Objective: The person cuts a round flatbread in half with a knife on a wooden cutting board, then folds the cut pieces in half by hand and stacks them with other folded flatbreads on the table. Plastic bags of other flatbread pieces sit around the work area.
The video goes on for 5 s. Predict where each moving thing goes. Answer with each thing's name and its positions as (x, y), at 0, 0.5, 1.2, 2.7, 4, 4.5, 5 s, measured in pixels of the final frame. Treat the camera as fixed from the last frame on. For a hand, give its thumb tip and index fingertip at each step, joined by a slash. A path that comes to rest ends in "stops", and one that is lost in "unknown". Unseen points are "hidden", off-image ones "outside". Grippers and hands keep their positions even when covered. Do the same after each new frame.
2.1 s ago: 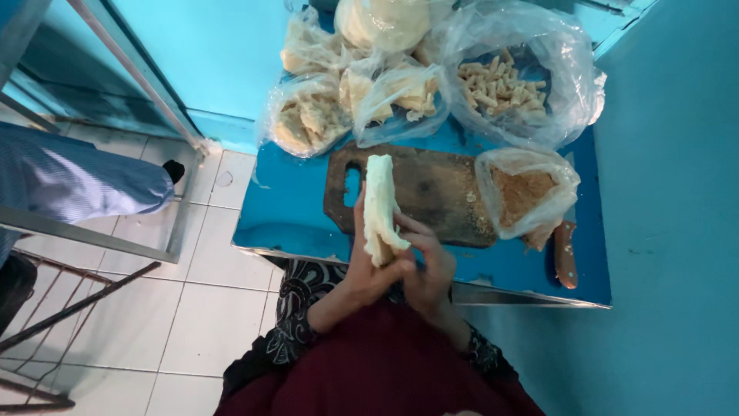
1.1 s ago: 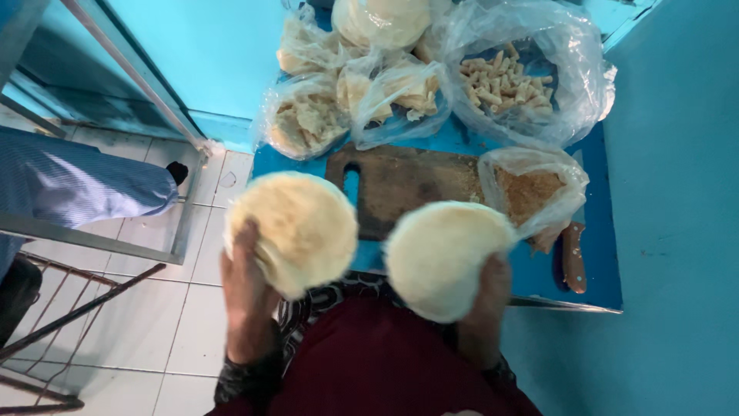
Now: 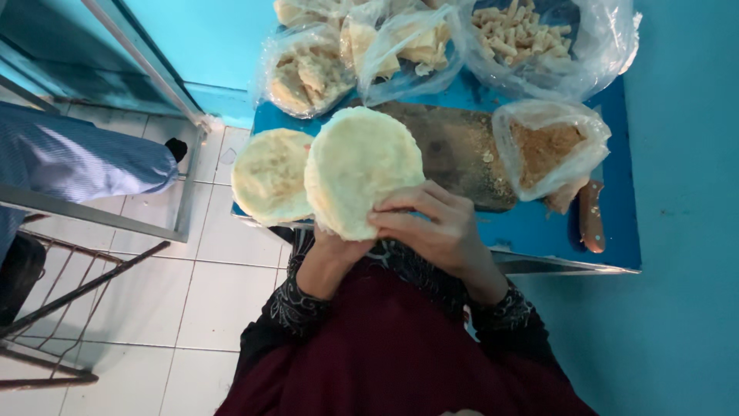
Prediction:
thin stack of pale round flatbreads: (364, 173) (360, 177) (378, 181) (390, 181) (396, 186) (394, 187) (403, 190)
left hand: (322, 186)/(363, 158) (305, 188)/(360, 155) (337, 207)/(371, 162) (366, 196)/(385, 186) (377, 222)/(395, 214) (377, 221)/(384, 194) (385, 226)/(376, 190)
right hand: (384, 232)/(379, 216) (391, 241)/(386, 218) (393, 222)/(387, 214) (402, 219)/(405, 210) (402, 221)/(400, 218) (412, 215)/(410, 212) (376, 245)/(394, 226)

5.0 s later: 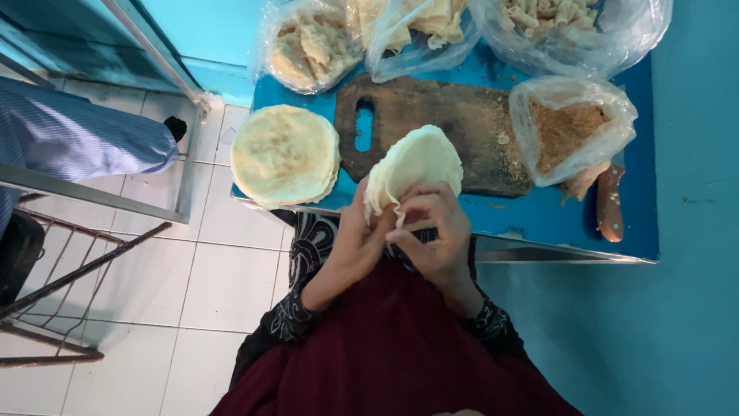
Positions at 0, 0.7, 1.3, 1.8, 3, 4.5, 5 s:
thin stack of pale round flatbreads: (413, 171) (416, 192) (394, 203) (337, 201) (301, 185) (347, 179) (366, 176)
thin pale round flatbread: hidden (431, 206) (423, 220) (425, 203) (415, 150) (428, 138) (428, 138)
left hand: (393, 209)/(384, 171) (411, 226)/(401, 202) (405, 226)/(384, 215) (310, 209)/(294, 176) (270, 196)/(256, 169) (294, 188)/(314, 159) (317, 209)/(344, 188)
right hand: (384, 228)/(404, 209) (415, 220)/(438, 197) (422, 210)/(433, 198) (478, 190)/(443, 176) (441, 165)/(440, 153) (413, 185)/(417, 164) (368, 222)/(378, 207)

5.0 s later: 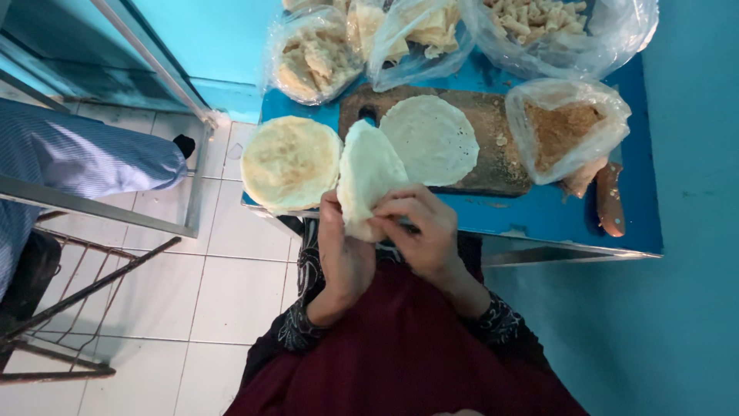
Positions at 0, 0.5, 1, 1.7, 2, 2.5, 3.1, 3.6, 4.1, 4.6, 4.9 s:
thin stack of pale round flatbreads: (369, 179) (375, 181) (378, 175) (377, 196) (362, 192) (367, 206) (255, 191) (268, 195) (275, 197) (314, 197) (349, 203)
thin pale round flatbread: hidden hidden hidden (406, 201) (392, 201) (398, 216) (566, 128) (431, 129) (427, 137) stops
left hand: (323, 213)/(349, 192) (342, 222)/(358, 198) (345, 212)/(352, 182) (355, 216)/(369, 201) (375, 216)/(348, 186) (366, 218)/(358, 200) (219, 209)/(216, 185) (234, 203)/(232, 180) (244, 203)/(241, 180) (260, 206)/(280, 180) (286, 207)/(314, 180)
right hand: (373, 223)/(383, 208) (373, 227)/(384, 210) (376, 222)/(387, 212) (415, 194)/(419, 193) (409, 205)/(422, 191) (417, 200)/(416, 183) (602, 130)/(580, 104) (430, 165)/(427, 153) (414, 178)/(412, 172) (437, 193)/(437, 176) (463, 173)/(461, 159)

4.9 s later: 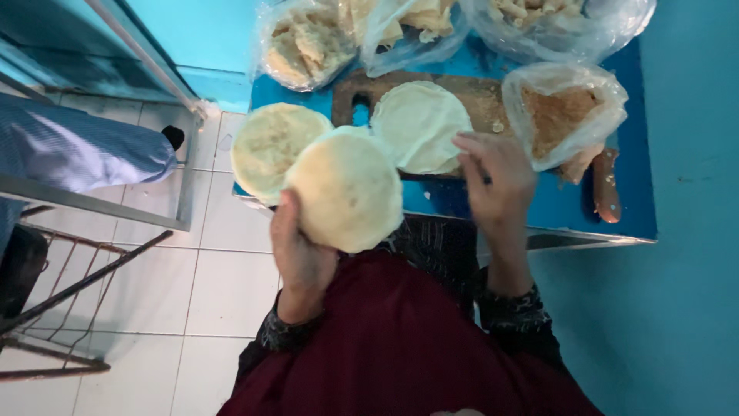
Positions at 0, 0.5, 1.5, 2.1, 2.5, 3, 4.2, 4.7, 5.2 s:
thin stack of pale round flatbreads: (344, 191) (331, 189) (352, 167) (347, 168) (351, 167) (352, 166) (368, 188) (345, 199) (271, 193)
thin pale round flatbread: hidden hidden hidden hidden hidden hidden (385, 203) (383, 205) (509, 193)
left hand: (280, 195)/(308, 168) (266, 192)/(294, 164) (299, 200)/(340, 168) (340, 196)/(344, 169) (331, 195)/(345, 171) (329, 207)/(363, 193) (366, 213)/(353, 183) (346, 197)/(337, 177) (228, 195)/(235, 171)
right hand: (459, 158)/(456, 144) (455, 156)/(453, 150) (364, 223)/(367, 205) (376, 202)/(368, 196) (354, 225)/(360, 213) (351, 227)/(358, 213) (379, 210)/(389, 193) (387, 196)/(389, 181) (526, 194)/(537, 160)

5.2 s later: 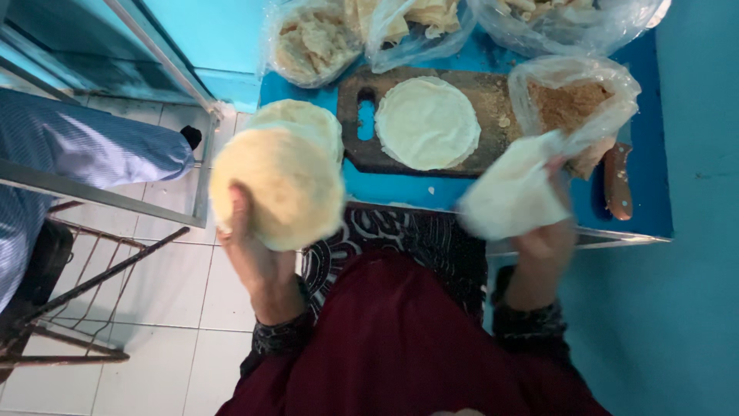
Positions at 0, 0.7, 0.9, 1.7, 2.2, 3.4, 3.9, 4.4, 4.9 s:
thin stack of pale round flatbreads: (277, 187) (266, 180) (270, 181) (305, 180) (296, 180) (377, 178) (381, 182) stops
thin pale round flatbread: (516, 188) (427, 116) (428, 119) (420, 119) (428, 113) (427, 120) stops
left hand: (235, 188)/(243, 166) (224, 183)/(227, 160) (228, 184)/(234, 162) (254, 195)/(281, 161) (242, 197)/(270, 161) (305, 207)/(372, 163) (367, 220)/(371, 158) (366, 206)/(370, 160) (387, 209)/(376, 172)
right hand: (532, 188)/(544, 154) (435, 153)/(424, 147) (430, 162)/(420, 154) (409, 137)/(409, 119) (385, 135)/(384, 117) (372, 224)/(381, 207) (377, 234)/(388, 223) (390, 228)/(394, 215) (411, 210)/(406, 180)

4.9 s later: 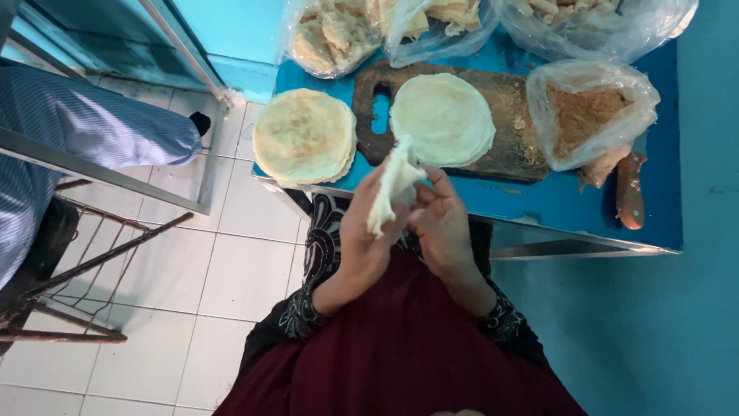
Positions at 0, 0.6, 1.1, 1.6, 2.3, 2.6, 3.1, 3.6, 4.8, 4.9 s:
thin stack of pale round flatbreads: (391, 185) (371, 200) (325, 193) (270, 179) (319, 169) (374, 179) (386, 188) (385, 191) (407, 197) (391, 207)
thin pale round flatbread: (408, 177) (414, 203) (461, 195) (441, 116) stops
left hand: (396, 206)/(387, 169) (354, 198)/(371, 176) (268, 192)/(295, 161) (222, 186)/(239, 157) (276, 179)/(295, 143) (321, 174)/(363, 146) (325, 200)/(375, 147) (378, 210)/(372, 149) (384, 228)/(394, 181) (376, 220)/(379, 168)
right hand: (419, 209)/(416, 179) (435, 192)/(415, 169) (528, 181)/(497, 166) (456, 147)/(442, 136) (423, 196)/(427, 169) (373, 232)/(379, 214) (394, 211)/(397, 203) (410, 202)/(399, 198) (418, 208)/(432, 194) (428, 202)/(436, 191)

